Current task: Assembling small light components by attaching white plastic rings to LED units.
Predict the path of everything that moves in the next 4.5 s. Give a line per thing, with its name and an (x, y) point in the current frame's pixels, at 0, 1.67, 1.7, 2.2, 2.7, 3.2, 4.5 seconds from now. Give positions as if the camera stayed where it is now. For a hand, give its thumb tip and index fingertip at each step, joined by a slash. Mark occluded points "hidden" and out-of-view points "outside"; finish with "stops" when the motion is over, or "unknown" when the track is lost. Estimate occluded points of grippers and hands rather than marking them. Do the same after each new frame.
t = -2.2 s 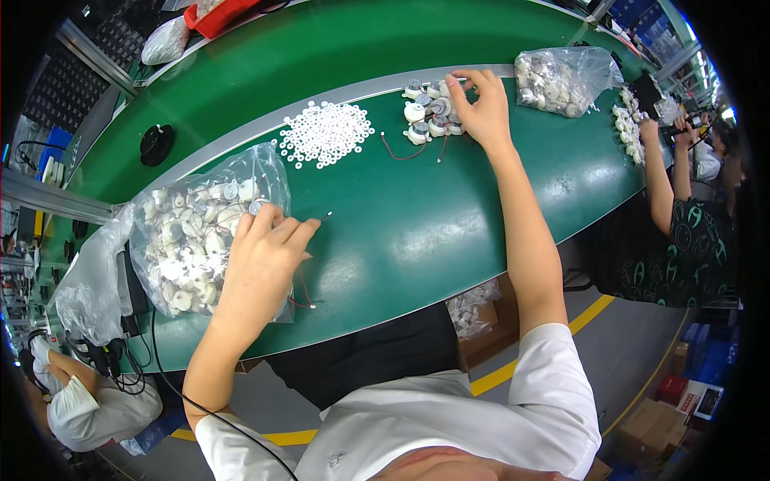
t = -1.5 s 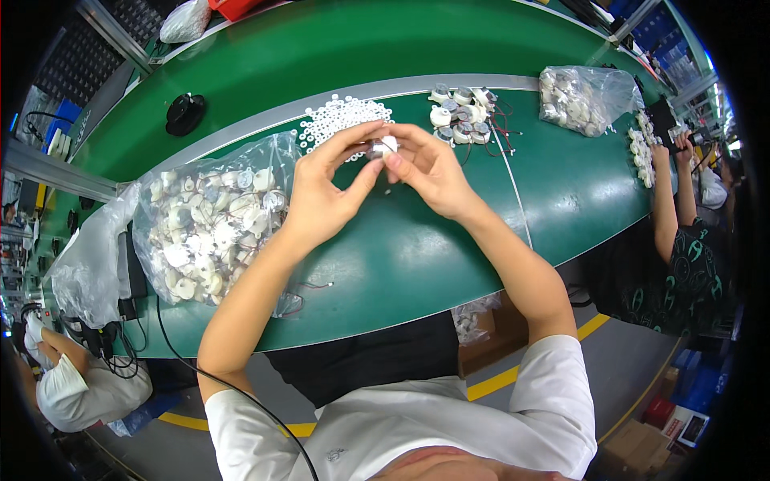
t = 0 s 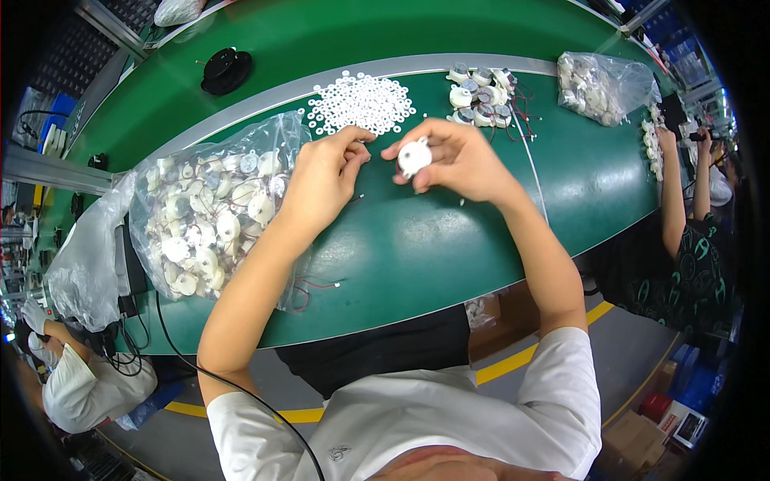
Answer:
white LED unit with wire: (414, 158) (415, 116) (419, 112) (425, 111) (403, 137) (394, 147) (383, 153)
left hand: (359, 157)/(369, 141) (369, 208)/(374, 216) (355, 186)/(360, 197) (401, 189)/(389, 185) (360, 170)/(354, 133) (370, 171)/(377, 127) (349, 176)/(376, 150)
right hand: (411, 183)/(397, 150) (435, 116)/(433, 132) (438, 112)/(435, 126) (449, 113)/(431, 125) (407, 128)/(402, 137) (396, 146)/(402, 140) (379, 160)/(385, 147)

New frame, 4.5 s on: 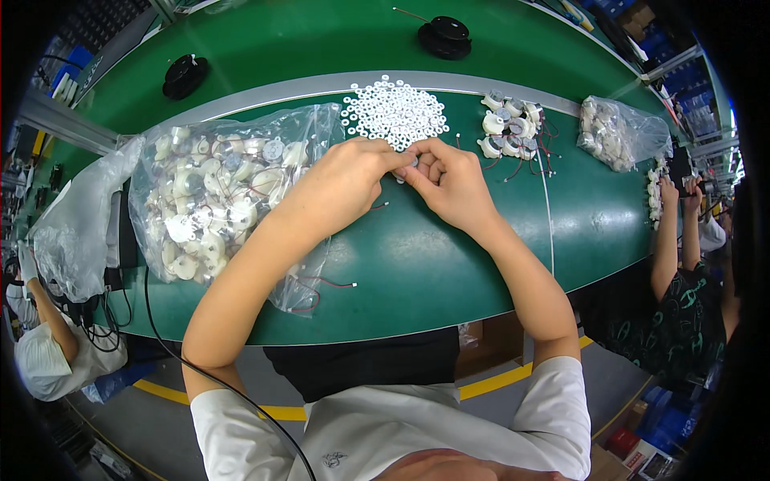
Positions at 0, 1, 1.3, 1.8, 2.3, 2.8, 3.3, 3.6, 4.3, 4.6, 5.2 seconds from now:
white LED unit with wire: (407, 165) (400, 169) (412, 168) (526, 106) (530, 111) hidden hidden hidden hidden hidden hidden
white LED unit with wire: hidden hidden hidden (297, 156) (293, 153) (369, 188) (433, 146) (424, 163) (422, 164) (422, 161) (409, 158)
small white plastic ring: hidden hidden hidden hidden hidden hidden hidden hidden (366, 166) (393, 174) (393, 174)
left hand: (370, 182)/(401, 161) (374, 191)/(397, 169) (369, 200)/(395, 169) (296, 201)/(301, 157) (298, 199)/(314, 174) (367, 210)/(386, 153) (399, 196)/(395, 110) (354, 162)/(364, 111) (353, 172)/(368, 125) (372, 180)/(386, 140) (379, 178)/(396, 134)
right hand: (401, 171)/(409, 159) (402, 181)/(402, 159) (401, 183)/(408, 162) (520, 105)/(532, 100) (520, 107)/(527, 103) (467, 152)/(471, 107) (425, 155)/(413, 128) (417, 177)/(421, 152) (418, 172)/(425, 157) (421, 165)/(428, 155) (411, 160)/(419, 159)

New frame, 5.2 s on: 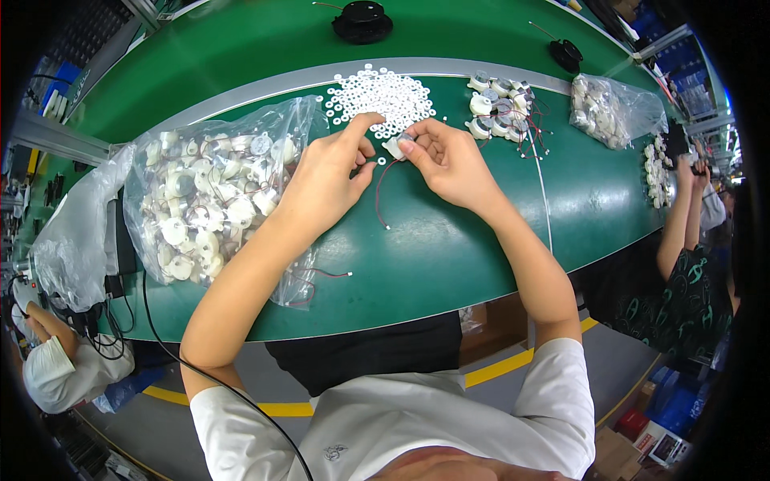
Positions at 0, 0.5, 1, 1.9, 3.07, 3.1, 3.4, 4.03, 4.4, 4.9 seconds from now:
white LED unit with wire: (398, 144) (391, 141) (392, 146) (390, 151) (531, 100) (530, 99) (499, 103) (508, 106) stops
white LED unit with wire: hidden hidden hidden hidden (262, 170) (261, 172) (258, 170) (396, 175) (429, 154) (500, 97)
left hand: (369, 166)/(382, 121) (387, 187)/(390, 115) (396, 195)/(393, 119) (351, 179)/(380, 152) (269, 219)/(264, 184) (265, 224)/(260, 192) (262, 213)/(262, 188) (393, 158)/(388, 135) (407, 139)/(409, 142) (375, 158)/(385, 120)
right hand: (400, 146)/(408, 145) (388, 144)/(400, 143) (389, 149)/(399, 142) (389, 165)/(385, 146) (523, 94)/(533, 92) (522, 94)/(532, 92) (496, 103)/(504, 93) (384, 215)/(392, 146) (406, 170)/(414, 122) (506, 106)/(488, 65)

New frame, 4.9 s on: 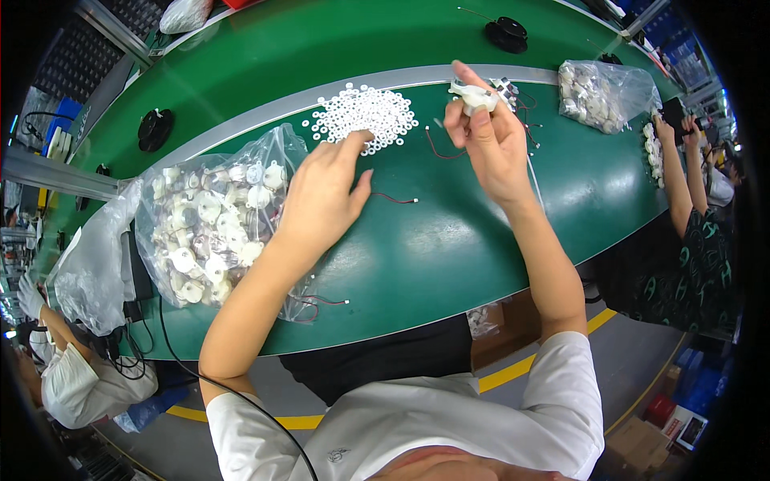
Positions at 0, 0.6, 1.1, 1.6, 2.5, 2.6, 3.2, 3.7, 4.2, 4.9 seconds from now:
white LED unit with wire: (474, 99) (414, 150) (410, 157) (405, 158) (402, 163) (401, 164) (397, 162) (413, 148) (513, 106) (520, 127)
white LED unit with wire: hidden hidden hidden hidden hidden hidden hidden hidden (354, 213) (394, 174)
left hand: (363, 175)/(367, 137) (375, 186)/(386, 145) (379, 192)/(392, 146) (387, 190)/(393, 139) (369, 186)/(399, 143) (367, 189)/(402, 148) (366, 193)/(402, 161) (351, 210)/(362, 167) (341, 226)/(348, 201) (397, 197)/(407, 137)
right hand: (479, 108)/(460, 68) (416, 148)/(415, 143) (407, 151)/(412, 150) (400, 152)/(411, 153) (400, 162)/(407, 157) (398, 163)/(405, 156) (403, 174)/(401, 156) (410, 163)/(415, 144) (515, 93)/(522, 96) (402, 167)/(376, 146)

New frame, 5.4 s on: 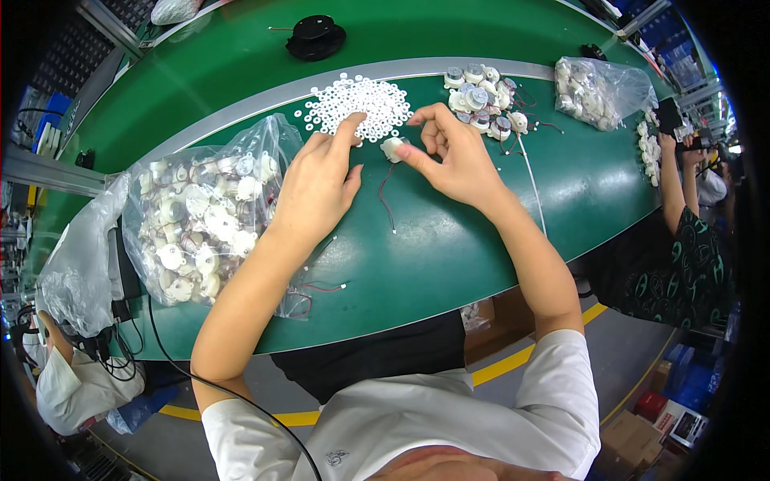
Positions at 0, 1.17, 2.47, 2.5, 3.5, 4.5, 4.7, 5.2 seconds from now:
white LED unit with wire: (395, 149) (397, 144) (384, 142) (384, 142) (380, 144) (505, 108) (506, 110) (509, 118)
white LED unit with wire: hidden hidden hidden hidden hidden (311, 177) (384, 171) (427, 122)
small white plastic ring: (359, 143) (377, 157) (377, 157) (377, 157) hidden hidden hidden hidden
left hand: (355, 170)/(364, 115) (373, 181)/(374, 112) (360, 172)/(380, 140) (360, 172)/(380, 140) (346, 175)/(371, 152) (298, 195)/(321, 146) (379, 200)/(402, 150) (366, 169)/(365, 109)
right hand: (396, 156)/(415, 126) (392, 148)/(399, 140) (386, 149)/(382, 135) (386, 149)/(381, 135) (381, 156)/(378, 140) (504, 102)/(514, 91) (498, 86)/(499, 70) (442, 100)/(411, 117)

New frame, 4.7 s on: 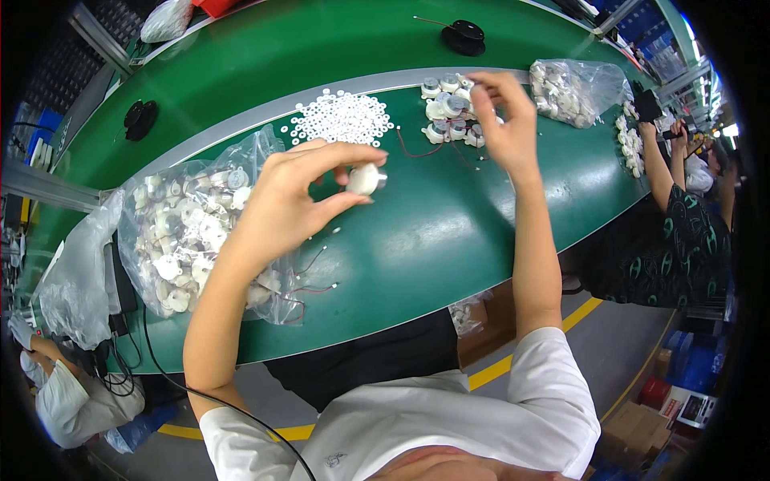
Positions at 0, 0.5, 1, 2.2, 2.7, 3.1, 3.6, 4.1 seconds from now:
white LED unit with wire: (365, 179) (404, 132) (388, 149) (396, 138) (381, 162) (377, 165) (378, 160) (382, 167)
left hand: (362, 207)/(380, 158) (349, 180)/(345, 123) (345, 182)/(352, 146) (359, 183)/(362, 172) (350, 189)/(355, 153) (355, 191)/(361, 153) (358, 189)/(361, 150) (358, 190)/(368, 149)
right hand: (469, 93)/(469, 77) (417, 110)/(389, 128) (408, 138)/(368, 153) (394, 137)/(377, 134) (379, 165)/(373, 155) (379, 166)/(377, 159) (373, 161)/(382, 151) (376, 165)/(389, 164)

